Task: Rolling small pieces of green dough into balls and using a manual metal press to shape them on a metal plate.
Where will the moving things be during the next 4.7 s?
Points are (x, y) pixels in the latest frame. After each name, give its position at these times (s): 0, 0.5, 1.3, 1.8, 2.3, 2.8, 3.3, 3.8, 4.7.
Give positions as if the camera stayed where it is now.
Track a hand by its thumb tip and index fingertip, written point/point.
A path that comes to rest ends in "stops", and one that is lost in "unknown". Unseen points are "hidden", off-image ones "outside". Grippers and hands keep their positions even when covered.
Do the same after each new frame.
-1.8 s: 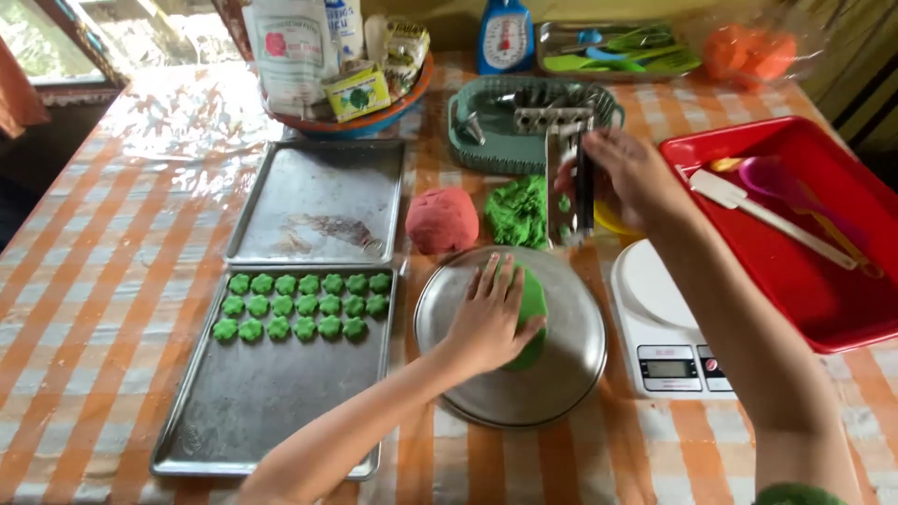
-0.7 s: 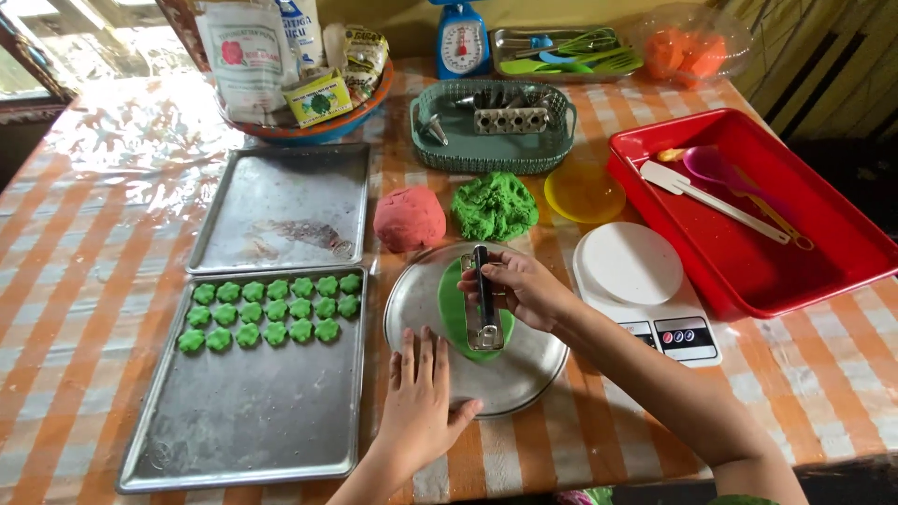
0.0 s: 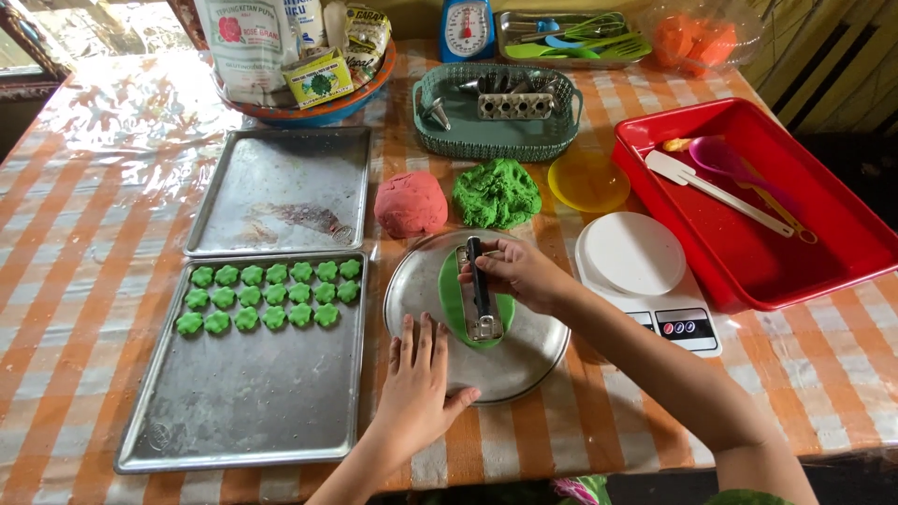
left hand: (480, 391)/(440, 326) (503, 246)/(505, 215) (516, 242)/(540, 219) (504, 254)/(544, 228) (498, 255)/(521, 247) (502, 259)/(521, 255) (514, 259)/(525, 271) (523, 250)/(544, 255) (464, 224)/(503, 259)
right hand: (479, 260)/(468, 250) (514, 196)/(508, 194) (502, 346)/(507, 282) (501, 328)/(502, 294) (511, 262)/(520, 262) (498, 233)/(486, 227) (489, 159)/(477, 156) (545, 241)/(531, 248) (519, 330)/(480, 303)

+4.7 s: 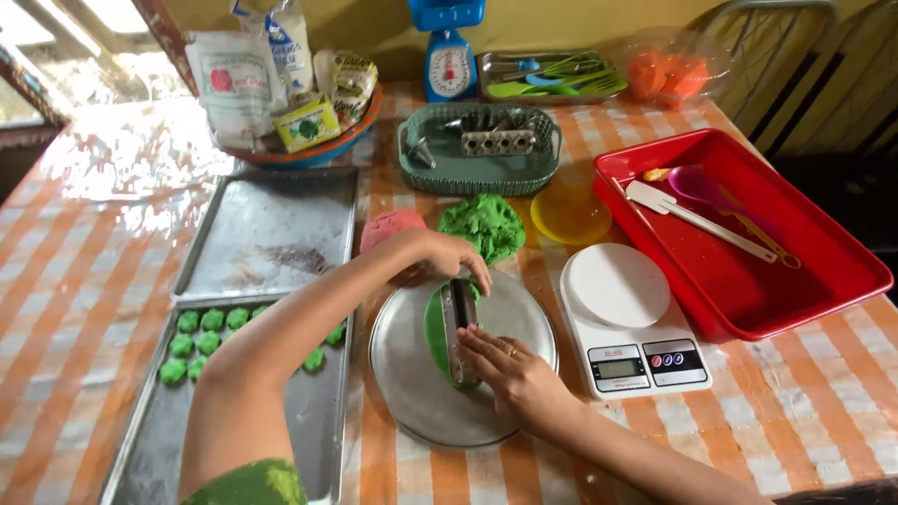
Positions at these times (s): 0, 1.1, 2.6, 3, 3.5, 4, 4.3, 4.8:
flattened piece of green dough: (445, 331) (442, 326) (433, 321) (432, 337) (416, 347) (457, 357) (488, 198) hidden
left hand: (445, 264)/(485, 298) (440, 245)/(464, 249) (402, 268)/(419, 272) (415, 334)/(416, 327) (440, 336)/(421, 320) (476, 390)/(485, 368) (506, 188)/(498, 187) (519, 211)/(517, 189)
right hand: (498, 373)/(457, 347) (504, 379)/(456, 345) (492, 364)/(451, 344) (494, 367)/(451, 345) (488, 364)/(447, 348) (497, 385)/(479, 382) (498, 375)/(455, 350) (499, 365)/(456, 345)

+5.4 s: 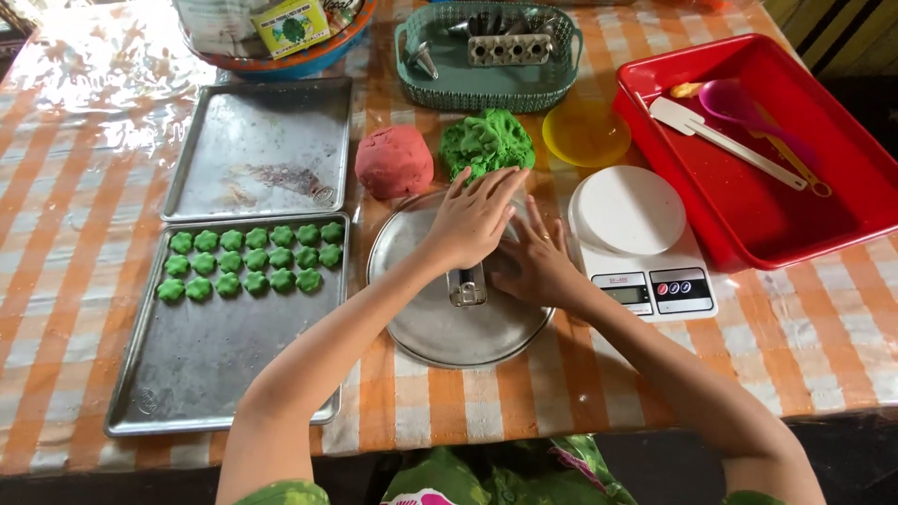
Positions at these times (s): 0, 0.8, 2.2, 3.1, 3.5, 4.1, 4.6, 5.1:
metal cookie press with black handle: (466, 260) (467, 259) (466, 258) (465, 252) (463, 250) (469, 277) (470, 274) (493, 189)
left hand: (508, 207)/(527, 170) (509, 206)/(526, 175) (510, 213)/(529, 189) (492, 215)/(513, 219) (448, 204)/(442, 185) (452, 325)/(439, 284) (480, 368)/(441, 290) (479, 370)/(439, 287)
right hand: (492, 279)/(487, 239) (503, 278)/(491, 264) (480, 246)/(479, 221) (486, 134)/(491, 133) (497, 173)/(481, 159) (454, 262)/(442, 232) (457, 249)/(445, 242) (499, 164)/(482, 144)

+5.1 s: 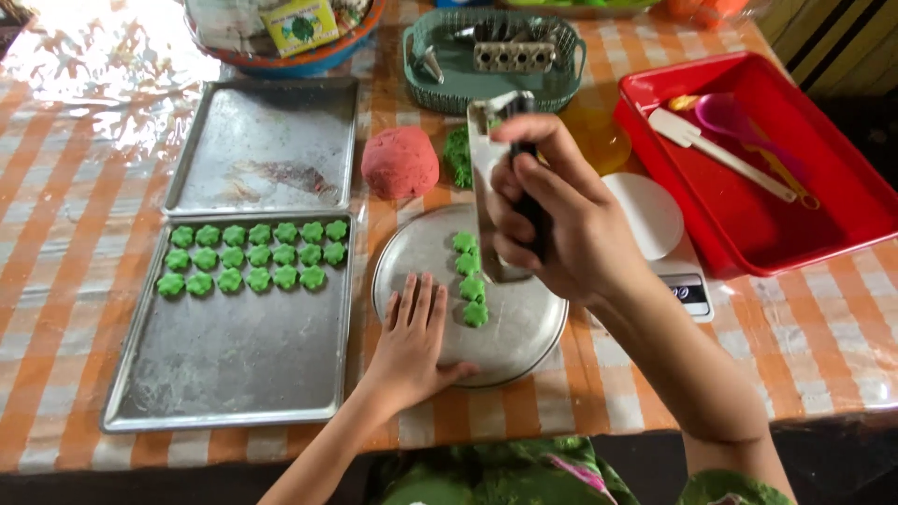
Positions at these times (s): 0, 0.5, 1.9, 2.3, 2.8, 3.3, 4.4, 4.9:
metal cookie press with black handle: (508, 187) (540, 242) (542, 261) (519, 258) (529, 254) stops
green flower-shaped cookie: (464, 243) (463, 239) (345, 260) (476, 275) (413, 264) (334, 275) stops
left hand: (479, 368)/(442, 286) (437, 247)/(449, 230) (335, 265)/(347, 255) (476, 287)/(476, 263) (419, 279)/(420, 255) (335, 271)/(344, 262) (151, 270)/(155, 259) (175, 289)/(171, 273)
right hand: (517, 161)/(503, 142) (521, 273)/(492, 255) (522, 284)/(499, 265) (478, 299)/(473, 281) (498, 284)/(496, 279) (493, 292)/(489, 286) stops

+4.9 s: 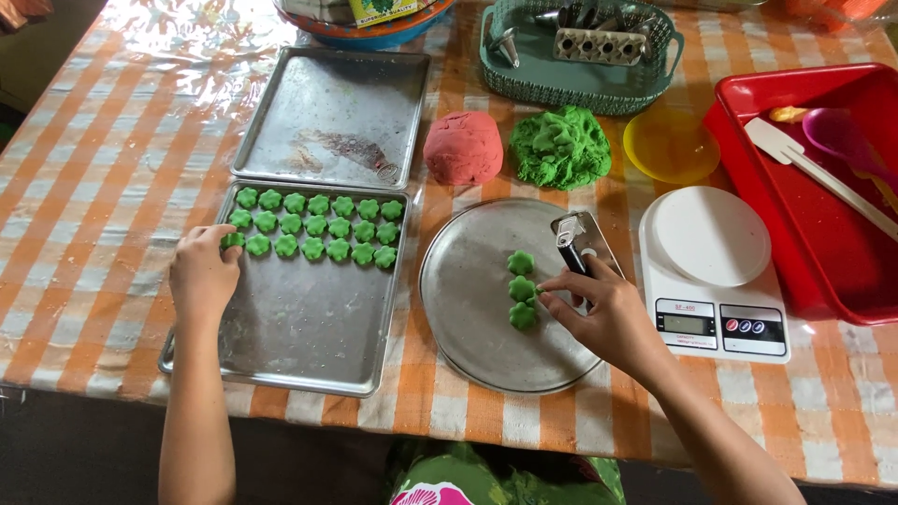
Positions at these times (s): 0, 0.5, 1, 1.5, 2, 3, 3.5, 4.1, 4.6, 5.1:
left hand: (235, 247)/(232, 230) (226, 246)/(231, 232) (262, 248)/(257, 233) (267, 251)/(255, 234) (289, 250)/(277, 229) (307, 253)/(299, 241) (320, 255)/(303, 238) (318, 254)/(310, 231) (304, 244)/(307, 234) (319, 251)/(316, 240)

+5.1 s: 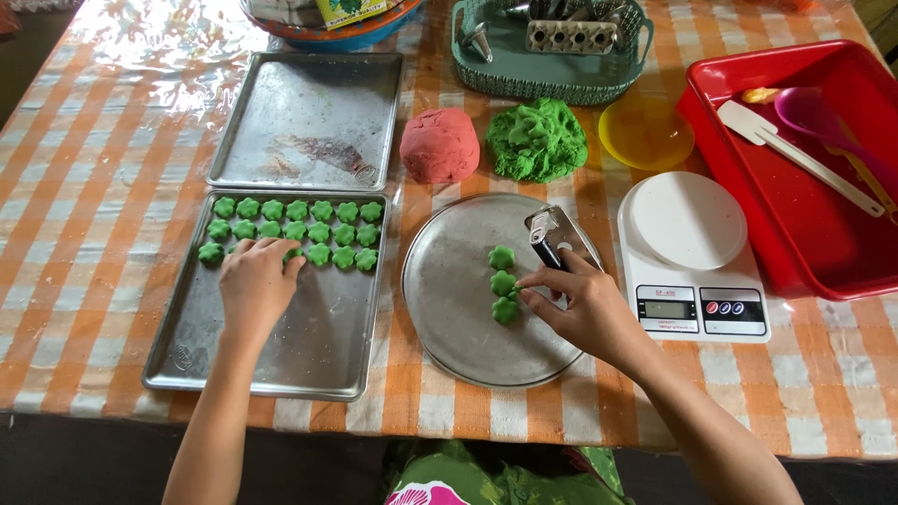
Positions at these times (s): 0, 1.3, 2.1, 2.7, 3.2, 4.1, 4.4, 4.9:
left hand: (299, 259)/(296, 249) (300, 249)/(304, 242) (315, 254)/(314, 240) (342, 259)/(340, 243) (344, 258)/(343, 243) (328, 252)/(333, 243) (350, 260)/(352, 248) (362, 260)/(363, 244)

